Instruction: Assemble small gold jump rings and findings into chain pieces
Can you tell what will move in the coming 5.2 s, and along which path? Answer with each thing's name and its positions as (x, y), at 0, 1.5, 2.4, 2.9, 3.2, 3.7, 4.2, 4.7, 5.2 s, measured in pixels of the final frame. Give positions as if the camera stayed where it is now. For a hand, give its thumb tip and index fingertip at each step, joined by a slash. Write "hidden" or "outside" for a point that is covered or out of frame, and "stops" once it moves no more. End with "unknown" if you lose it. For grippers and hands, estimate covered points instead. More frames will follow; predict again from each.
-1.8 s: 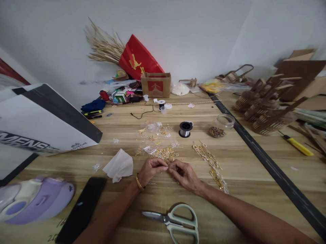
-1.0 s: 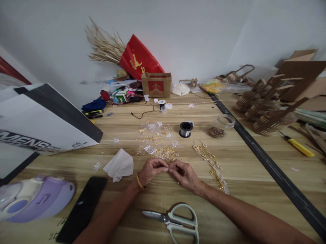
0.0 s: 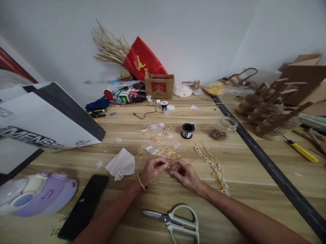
small gold and clear chain piece: (169, 167) hidden (175, 182) hidden hidden hidden hidden hidden hidden
left hand: (170, 166)/(169, 167) (167, 165)/(167, 167) (168, 168)/(169, 169) (168, 167)/(173, 167) (169, 174)/(177, 169) (170, 176)/(178, 172) stops

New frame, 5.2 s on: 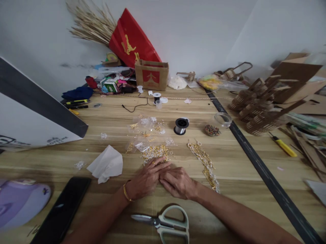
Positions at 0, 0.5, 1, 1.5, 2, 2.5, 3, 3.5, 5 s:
left hand: (160, 176)/(172, 170) (160, 177)/(172, 173) (162, 175)/(169, 171) (161, 173)/(169, 173) (162, 174)/(170, 173) (166, 171)/(170, 170) (176, 169)/(176, 169) (176, 164)/(173, 169) (172, 152)/(175, 152)
right hand: (162, 181)/(162, 184) (163, 182)/(162, 184) (162, 183)/(161, 185) (162, 184)/(161, 185) (162, 185)/(162, 186) (163, 186)/(161, 184) (165, 185)/(163, 185) (165, 185)/(163, 184) (162, 188)/(163, 188)

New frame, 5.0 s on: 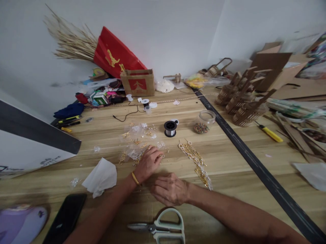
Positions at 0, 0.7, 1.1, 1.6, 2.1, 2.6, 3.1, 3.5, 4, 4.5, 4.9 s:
small jump ring: hidden hidden hidden (159, 168) (156, 169) (153, 171) (154, 172) stops
left hand: (162, 156)/(165, 156) (171, 148)/(168, 151) (167, 151)/(166, 154) (164, 162)/(162, 168) (156, 167)/(157, 168) (151, 169)/(152, 168) (153, 172)/(153, 170) (153, 173)/(153, 170) stops
right hand: (153, 194)/(155, 193) (153, 194)/(156, 193) (153, 194)/(155, 193) (154, 192)/(151, 191) (155, 191)/(151, 192) (157, 168)/(159, 170) stops

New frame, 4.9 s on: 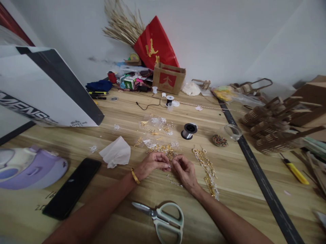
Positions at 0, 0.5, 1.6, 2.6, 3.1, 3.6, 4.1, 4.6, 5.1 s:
small jump ring: (170, 166) (169, 163) (167, 164) (167, 165) (164, 167) (163, 167) (162, 167) hidden hidden
left hand: (170, 166)/(169, 164) (172, 167)/(169, 163) (166, 168)/(168, 166) (166, 166)/(165, 169) (162, 167)/(161, 174) (161, 167)/(161, 170) (161, 169)/(161, 171) (150, 151)/(150, 153) (149, 155)/(152, 156)
right hand: (173, 161)/(173, 164) (171, 161)/(170, 164) (169, 165)/(168, 167) (168, 166)/(167, 169) (166, 169)/(164, 171) (166, 169)/(164, 171) stops

